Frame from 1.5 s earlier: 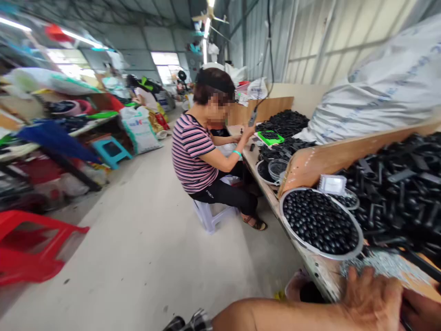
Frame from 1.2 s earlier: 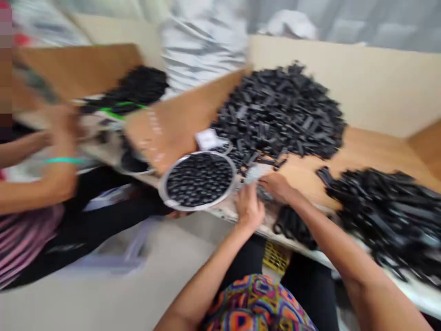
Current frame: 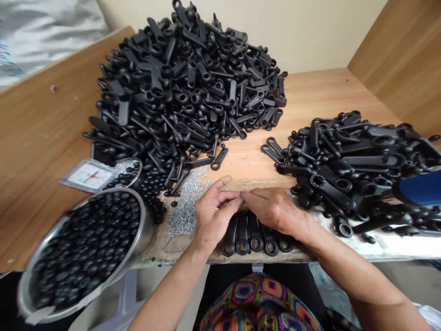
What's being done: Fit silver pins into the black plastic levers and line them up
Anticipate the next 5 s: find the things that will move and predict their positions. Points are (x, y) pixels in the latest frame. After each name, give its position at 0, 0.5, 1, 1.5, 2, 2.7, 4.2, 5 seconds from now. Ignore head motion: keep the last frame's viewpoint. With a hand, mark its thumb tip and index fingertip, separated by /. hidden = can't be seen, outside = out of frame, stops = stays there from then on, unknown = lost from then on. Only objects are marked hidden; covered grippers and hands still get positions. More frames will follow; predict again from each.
small silver pins: hidden hidden hidden hidden hidden (191, 211) (245, 206) (246, 209)
left hand: (243, 199)/(231, 180) (229, 213)/(221, 191) (230, 211)/(228, 191) (192, 226)/(192, 209) (188, 217)/(189, 201) (192, 213)/(187, 199) (239, 212)/(242, 206) (243, 213)/(248, 209)
right hand: (249, 201)/(247, 207) (261, 191)/(260, 193) (243, 213)/(244, 218) (238, 217)/(240, 221) (238, 216)/(241, 220) (239, 218)/(241, 222) (254, 207)/(250, 209) (249, 209)/(246, 212)

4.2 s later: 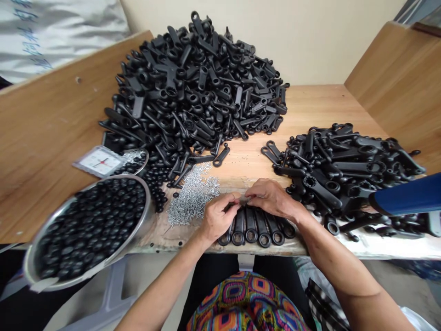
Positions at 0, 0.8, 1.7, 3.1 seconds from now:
left hand: (236, 205)/(240, 200) (240, 206)/(245, 203) (259, 203)/(265, 203) (250, 192)/(238, 170)
right hand: (250, 201)/(247, 203) (246, 202)/(244, 205) (271, 173)/(267, 174) (251, 193)/(245, 195)

